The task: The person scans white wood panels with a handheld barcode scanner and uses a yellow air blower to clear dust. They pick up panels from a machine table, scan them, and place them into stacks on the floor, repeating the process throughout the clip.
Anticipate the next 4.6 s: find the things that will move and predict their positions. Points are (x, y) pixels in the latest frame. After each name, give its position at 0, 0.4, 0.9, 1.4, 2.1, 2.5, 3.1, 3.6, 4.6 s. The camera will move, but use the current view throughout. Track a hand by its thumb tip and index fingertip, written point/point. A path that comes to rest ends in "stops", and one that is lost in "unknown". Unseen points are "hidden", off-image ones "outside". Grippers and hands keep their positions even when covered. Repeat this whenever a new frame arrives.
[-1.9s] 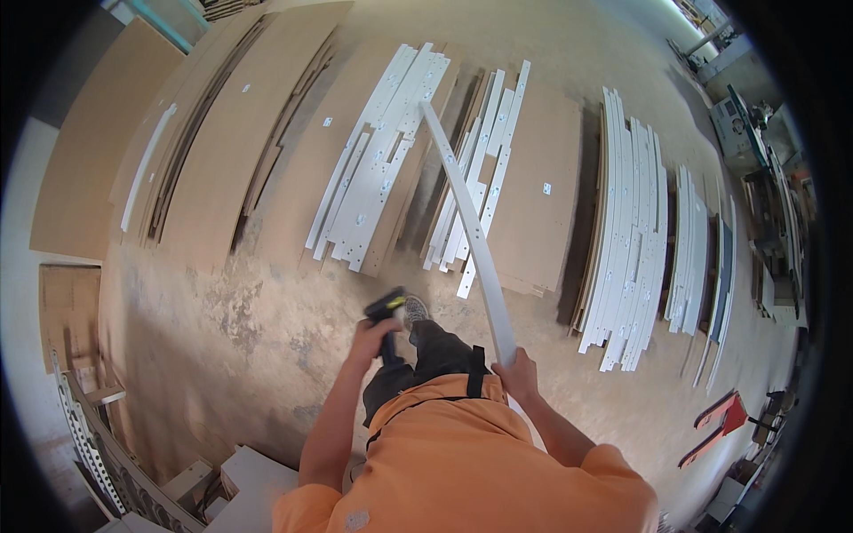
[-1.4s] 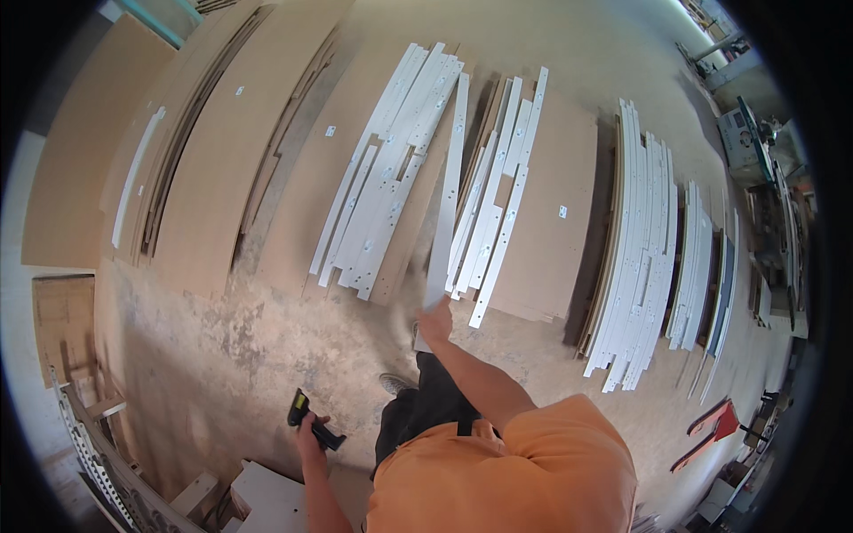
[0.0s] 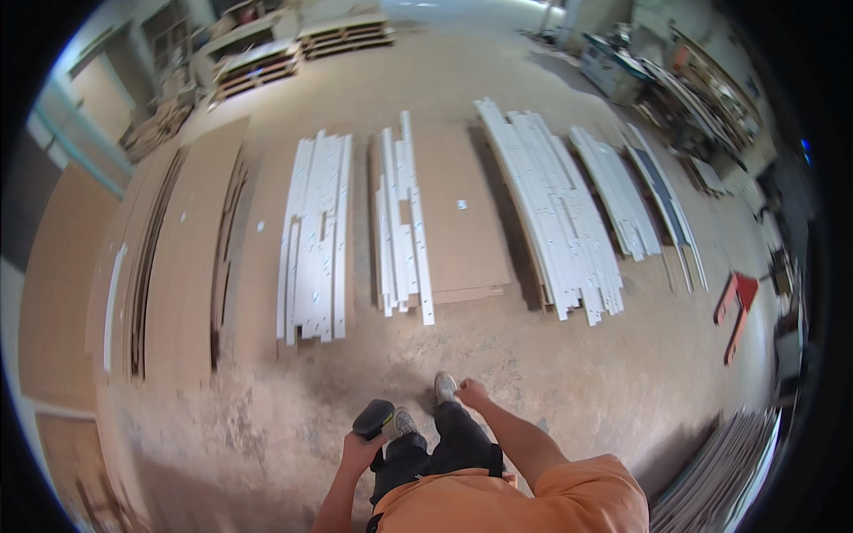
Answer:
black handheld barcode scanner: (375, 425) (501, 412) (654, 506) (677, 520) (689, 532) outside outside outside hidden
left hand: (387, 436)/(380, 434) (506, 426)/(497, 423) (645, 514)/(642, 508) (671, 523)/(671, 518) outside/(685, 532) outside outside outside unknown
right hand: (453, 394)/(460, 389) (519, 463)/(522, 463) (575, 518)/(574, 517) (601, 512)/(599, 511) (638, 527)/(636, 526) outside unknown

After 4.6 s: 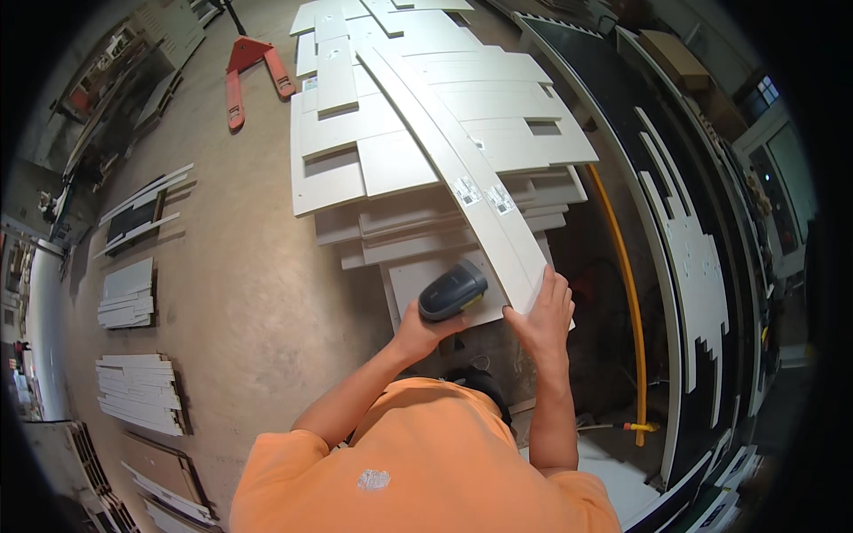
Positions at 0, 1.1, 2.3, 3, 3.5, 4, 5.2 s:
black handheld barcode scanner: (452, 293) (543, 226) (638, 309) (698, 312) (717, 280) (715, 290) (710, 289)
pair of white labeled panels: (456, 163) (598, 221) (568, 141) (568, 141) hidden hidden hidden
yellow air blower gun: (641, 428) (641, 428) (641, 428) (637, 423) (689, 460) (734, 372) (720, 393)
left hand: (466, 318)/(464, 305) (548, 227)/(547, 231) (648, 322)/(630, 328) (704, 316)/(694, 316) (721, 286)/(713, 287) (719, 294)/(708, 293) (714, 292)/(706, 290)
right hand: (515, 312)/(551, 267) (587, 365)/(622, 334) (596, 375)/(599, 383) (614, 424)/(609, 423) (650, 484)/(645, 469) (689, 400)/(681, 402) (675, 417)/(662, 410)

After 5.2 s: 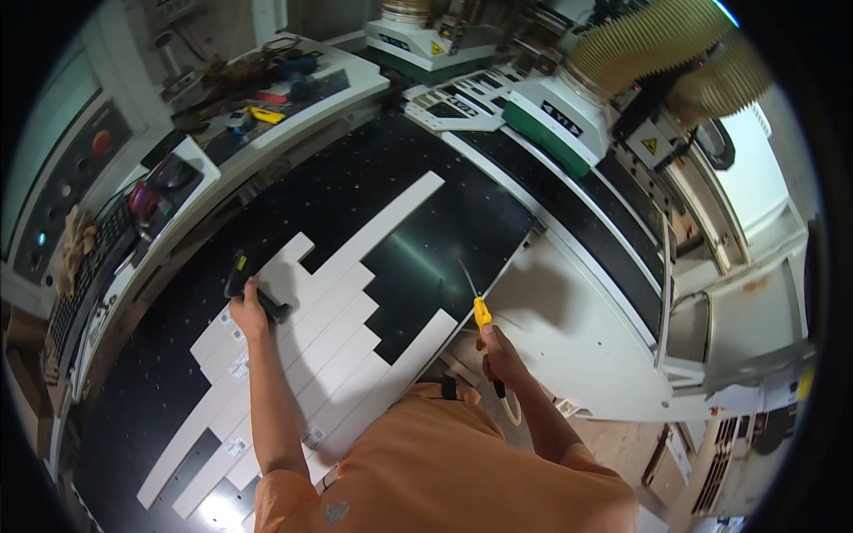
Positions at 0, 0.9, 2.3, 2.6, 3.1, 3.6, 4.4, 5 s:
black handheld barcode scanner: (249, 284) (248, 290) (301, 264) (244, 289) (249, 284) (259, 286) stops
yellow air blower gun: (481, 313) (516, 285) (463, 339) (498, 288) (496, 246) (424, 322) (389, 341) (393, 341)
left hand: (251, 278)/(251, 286) (247, 279)/(250, 281) (267, 253)/(268, 260) (246, 278)/(248, 280) (253, 281)/(259, 295) (263, 280)/(265, 288) stops
right hand: (491, 324)/(482, 342) (494, 296)/(477, 307) (408, 327)/(409, 332) (452, 310)/(457, 313) (487, 264)/(486, 278) (452, 316)/(444, 335) (427, 315)/(422, 327) (425, 327)/(428, 339)

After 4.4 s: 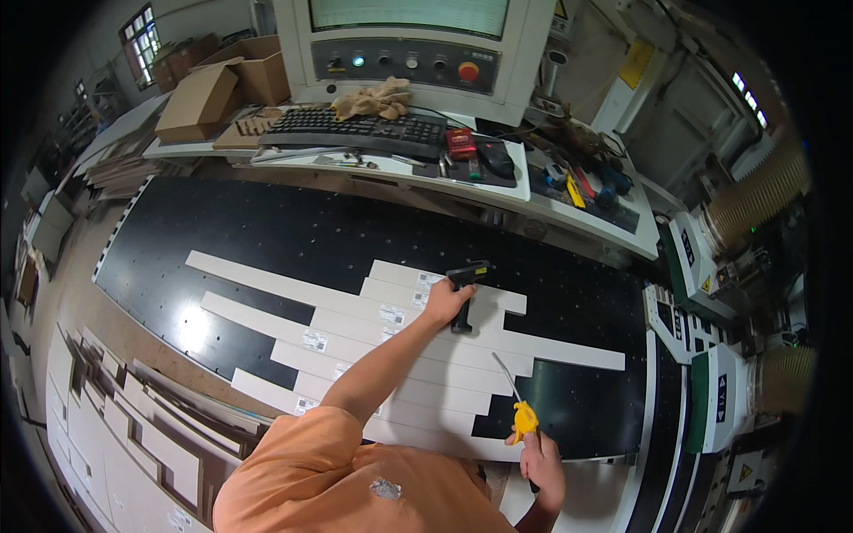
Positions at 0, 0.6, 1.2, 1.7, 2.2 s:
yellow air blower gun: (524, 420) (514, 424) (537, 410) (576, 402) (495, 428)
right hand: (533, 431)/(517, 433) (520, 435)/(510, 444) (542, 422)/(528, 432) (572, 411)/(564, 421) (499, 447)/(493, 440)

